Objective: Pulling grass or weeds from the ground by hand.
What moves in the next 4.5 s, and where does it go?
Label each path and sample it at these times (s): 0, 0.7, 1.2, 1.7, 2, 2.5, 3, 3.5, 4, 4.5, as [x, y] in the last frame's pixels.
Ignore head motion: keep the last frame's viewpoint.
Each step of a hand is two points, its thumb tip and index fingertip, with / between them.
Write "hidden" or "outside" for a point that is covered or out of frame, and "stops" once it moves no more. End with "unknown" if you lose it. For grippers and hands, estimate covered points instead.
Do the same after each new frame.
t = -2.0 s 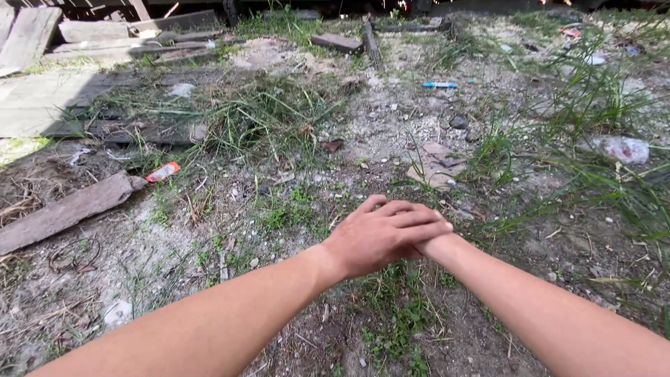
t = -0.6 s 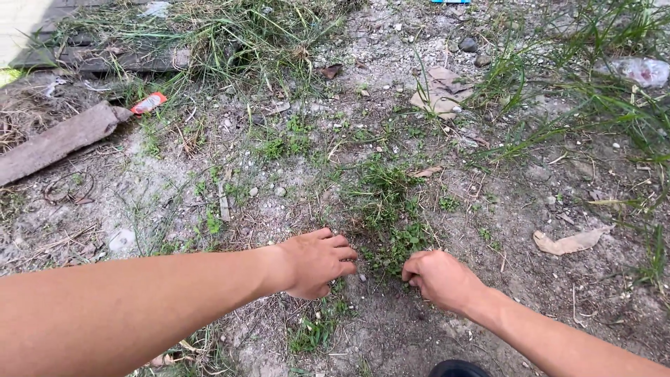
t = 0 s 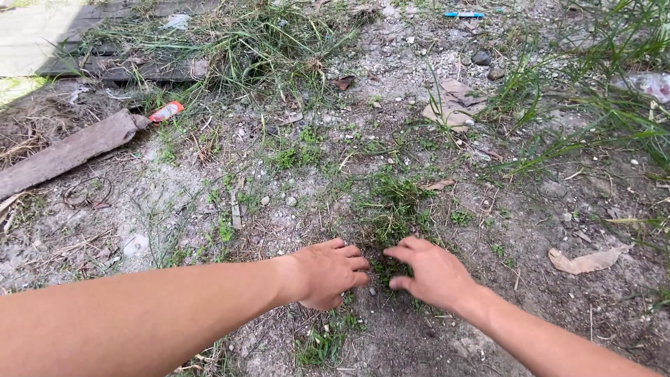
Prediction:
left hand: [338, 302]/[364, 280] [478, 167]/[468, 169] [588, 222]/[568, 222] [400, 196]/[399, 166] [302, 209]/[295, 199] [273, 299]/[280, 289] [290, 319]/[302, 310] [307, 353]/[329, 338] [312, 335]/[308, 339] [309, 313]/[316, 317]
right hand: [391, 284]/[388, 250] [378, 221]/[367, 216] [369, 220]/[355, 211] [370, 230]/[352, 216] [387, 229]/[371, 213] [367, 326]/[347, 295] [367, 314]/[359, 308] [359, 314]/[353, 312] [338, 347]/[322, 306] [334, 312]/[337, 308]

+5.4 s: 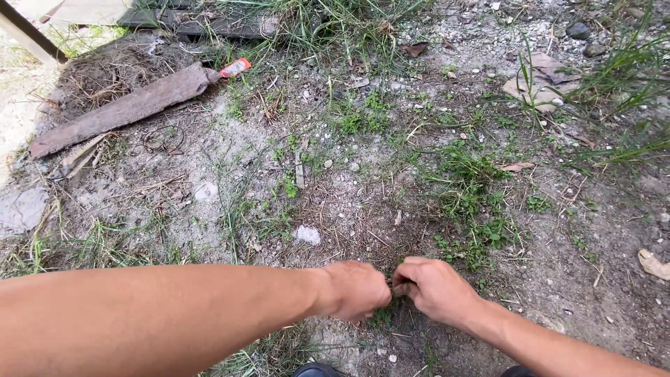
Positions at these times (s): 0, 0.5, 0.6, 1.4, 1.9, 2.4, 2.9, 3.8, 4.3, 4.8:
small tuft of grass and weeds: [385, 307] [379, 302] [379, 302] [378, 306] [378, 306] [378, 306] [378, 306] [372, 302] [378, 292] [384, 279]
left hand: [365, 313]/[363, 309] [380, 287]/[390, 277] [377, 288]/[387, 276] [355, 309]/[389, 295] [351, 312]/[388, 301] [355, 299]/[376, 290] [365, 280]/[356, 280] [351, 280]/[359, 279] [351, 277]/[355, 277] [353, 268]/[356, 273]
right hand: [403, 289]/[399, 284] [392, 303]/[389, 288] [393, 299]/[395, 294] outside/[417, 335] [421, 347]/[431, 335] [412, 303]/[419, 306] [387, 317]/[377, 294] [385, 305]/[378, 301] [382, 304]/[377, 272] [403, 271]/[392, 270]

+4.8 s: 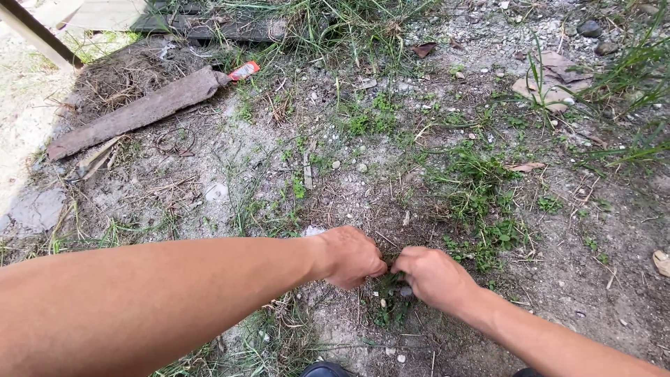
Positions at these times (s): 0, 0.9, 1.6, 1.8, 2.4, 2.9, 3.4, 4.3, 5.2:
small tuft of grass and weeds: [392, 280] [405, 254] [400, 248] [398, 253] [405, 248] [407, 248] [413, 237] [439, 223] hidden
left hand: [359, 268]/[363, 272] [360, 265]/[357, 270] [356, 265]/[353, 268] [358, 269]/[361, 269] [362, 262]/[364, 262] [369, 260]/[375, 257] [370, 256]/[375, 254] [377, 247]/[383, 241] [364, 199]/[389, 190]
right hand: [411, 271]/[399, 271] [434, 248]/[415, 242] [422, 244]/[415, 238] [408, 264]/[400, 231] [428, 237]/[416, 234] [431, 248]/[414, 243] [425, 247]/[420, 221] [458, 222]/[444, 212] [427, 190]/[417, 165]

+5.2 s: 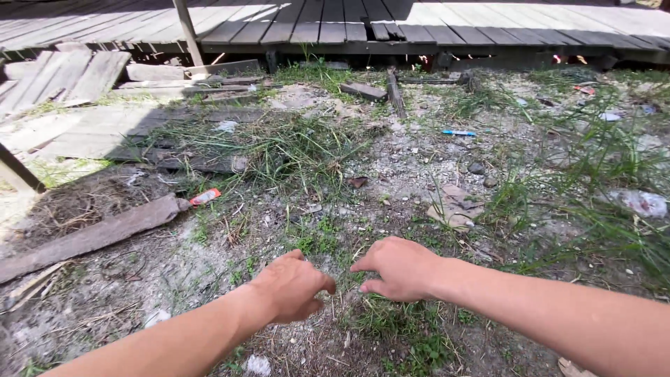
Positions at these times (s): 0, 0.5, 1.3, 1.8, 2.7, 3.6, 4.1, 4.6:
left hand: [308, 305]/[331, 294] [269, 340]/[288, 318] [328, 363]/[339, 341] [320, 361]/[330, 347] [329, 361]/[336, 349] [324, 370]/[330, 355] [319, 370]/[330, 356] [317, 370]/[326, 357]
right hand: [362, 293]/[353, 270] [382, 304]/[373, 283] outside/[406, 358] [426, 372]/[417, 367] [423, 354]/[412, 348] [446, 344]/[429, 340] [419, 356]/[416, 323] [434, 335]/[431, 340]

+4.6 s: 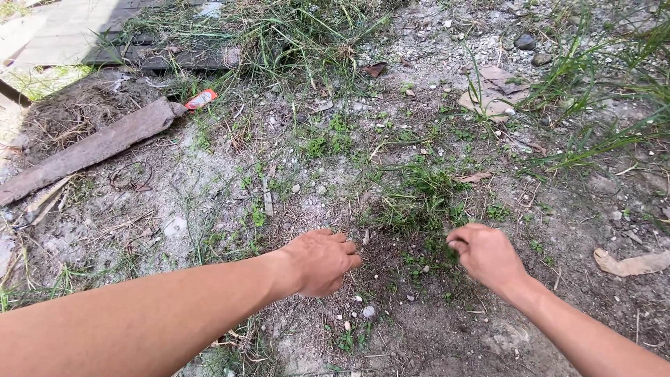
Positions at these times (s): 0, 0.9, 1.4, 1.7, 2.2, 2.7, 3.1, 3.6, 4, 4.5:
right hand: [455, 241]/[451, 245] [430, 246]/[425, 223] [417, 261]/[416, 257] [428, 241]/[422, 221] [424, 276]/[416, 264] [430, 265]/[425, 260] [426, 275]/[424, 262] [440, 245]/[436, 242] [415, 272]/[412, 262] [433, 264]/[430, 240]

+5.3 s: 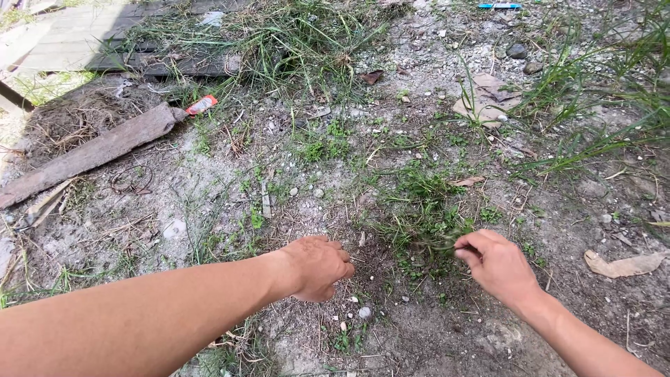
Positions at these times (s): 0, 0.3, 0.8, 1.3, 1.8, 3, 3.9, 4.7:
right hand: [456, 253]/[459, 249] [450, 278]/[441, 263] [463, 249]/[458, 222] [468, 241]/[462, 237] [433, 242]/[430, 223] [467, 219]/[459, 217] [432, 229]/[422, 225] [407, 241]/[403, 231]

